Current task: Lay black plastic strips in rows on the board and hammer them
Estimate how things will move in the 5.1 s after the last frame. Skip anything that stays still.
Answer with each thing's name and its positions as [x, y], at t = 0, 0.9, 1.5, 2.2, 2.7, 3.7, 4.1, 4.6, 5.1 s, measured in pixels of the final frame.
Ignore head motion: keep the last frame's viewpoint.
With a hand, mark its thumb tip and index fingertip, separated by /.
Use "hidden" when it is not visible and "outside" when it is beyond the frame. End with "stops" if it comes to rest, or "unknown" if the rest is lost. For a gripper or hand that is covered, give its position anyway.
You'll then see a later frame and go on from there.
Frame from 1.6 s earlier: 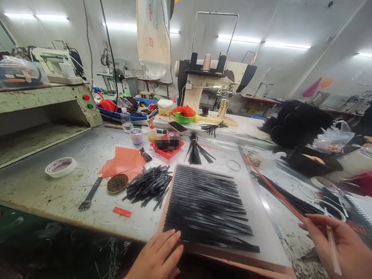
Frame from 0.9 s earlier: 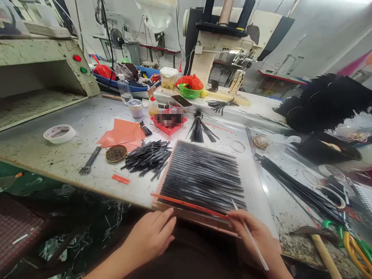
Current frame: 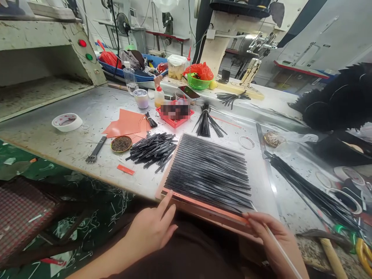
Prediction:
long orange template strip: [205, 207] [204, 213] [204, 205] [201, 207] [182, 201] [183, 201] [183, 201] [182, 200] [220, 214]
white marking pen: [277, 243] [259, 228] [255, 228] [236, 216] [199, 224] [198, 225] [197, 224] [207, 196] [208, 202]
left hand: [171, 221]/[172, 208] [172, 213]/[176, 200] [172, 215]/[178, 198] [174, 219]/[178, 205] [169, 218]/[176, 205] [167, 219]/[173, 204] [168, 219]/[178, 201] [168, 216]/[178, 200] [167, 216]/[174, 200]
right hand: [249, 218]/[247, 217] [241, 216]/[239, 214] [238, 214]/[238, 212] [224, 202]/[221, 198] [192, 211]/[184, 213] [192, 212]/[184, 212] [191, 212]/[183, 211] [189, 195]/[182, 198] [179, 190]/[177, 199]

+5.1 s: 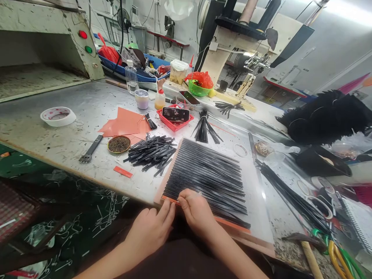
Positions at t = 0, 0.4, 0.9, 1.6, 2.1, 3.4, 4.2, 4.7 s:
long orange template strip: [219, 219] [218, 220] [190, 208] [191, 197] [196, 188] [214, 195] [194, 180] [198, 182]
white marking pen: [210, 207] [210, 212] [211, 218] [199, 204] [202, 194] hidden [202, 201] [209, 195]
left hand: [166, 221]/[173, 204] [166, 221]/[172, 204] [164, 221]/[170, 205] [171, 217]/[171, 202] [178, 211]/[174, 196] [174, 209]/[175, 187] [187, 195]/[182, 175] [187, 199]/[182, 174]
right hand: [181, 195]/[178, 204] [181, 196]/[178, 205] [195, 201]/[188, 199] [194, 196]/[191, 198] [198, 186]/[194, 188] [183, 174]/[181, 183] [200, 191]/[192, 184] [206, 184]/[201, 188]

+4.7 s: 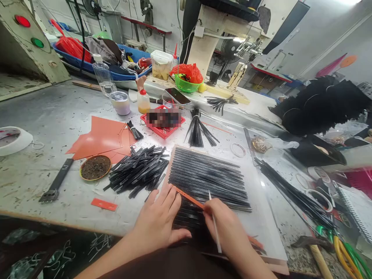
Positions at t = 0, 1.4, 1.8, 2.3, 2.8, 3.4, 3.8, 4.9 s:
long orange template strip: [201, 205] [221, 196] [197, 191] [197, 188] [199, 172] [199, 172] [221, 176] [223, 177]
white marking pen: [215, 223] hidden [204, 199] [208, 192] [207, 174] [207, 175] [202, 157] hidden
left hand: [190, 232]/[180, 196] [189, 225]/[178, 197] [188, 223]/[178, 196] [188, 215]/[179, 189] [192, 200]/[182, 178] [192, 198]/[181, 177] [191, 200]/[182, 176] [191, 201]/[180, 179]
right hand: [210, 209]/[204, 214] [187, 181]/[184, 188] [205, 192]/[199, 195] [207, 188]/[201, 192] [205, 171]/[203, 173] [205, 172]/[202, 175] [190, 159]/[188, 166] [191, 162]/[187, 167]

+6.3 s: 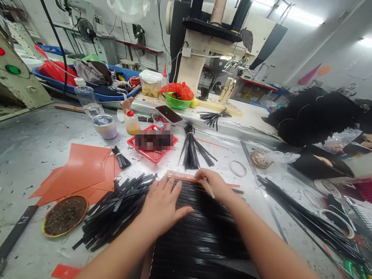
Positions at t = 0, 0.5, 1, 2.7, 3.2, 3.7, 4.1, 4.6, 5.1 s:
long orange template strip: [195, 181] [198, 180] [214, 183] hidden hidden [315, 266] stops
white marking pen: [208, 187] [201, 175] [194, 164] hidden hidden outside outside outside outside
steel ruler: [258, 183] [258, 183] [258, 183] [268, 179] [267, 179] [261, 234] [167, 268] [162, 254] [169, 255]
right hand: [200, 179]/[196, 179] [197, 172]/[191, 171] [183, 169]/[183, 174] [287, 214]/[283, 209] [282, 204]/[282, 200] [297, 278]/[305, 278] outside outside outside

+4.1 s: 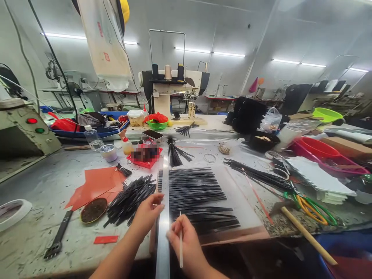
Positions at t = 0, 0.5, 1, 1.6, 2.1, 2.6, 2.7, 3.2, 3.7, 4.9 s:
white marking pen: [181, 240] [177, 257] [175, 254] [175, 254] [175, 254] [178, 263] [179, 263] [181, 267] [191, 181] [182, 250]
left hand: [166, 203]/[164, 196] [162, 208]/[165, 197] [169, 210]/[169, 189] [170, 208]/[170, 188] [169, 214]/[170, 187] [169, 223]/[170, 187] [169, 224]/[170, 187] unknown
right hand: [167, 233]/[178, 232] [171, 267]/[171, 255] outside/[166, 278] outside outside/[167, 278] outside outside outside [185, 181]/[179, 184] [173, 241]/[172, 246]

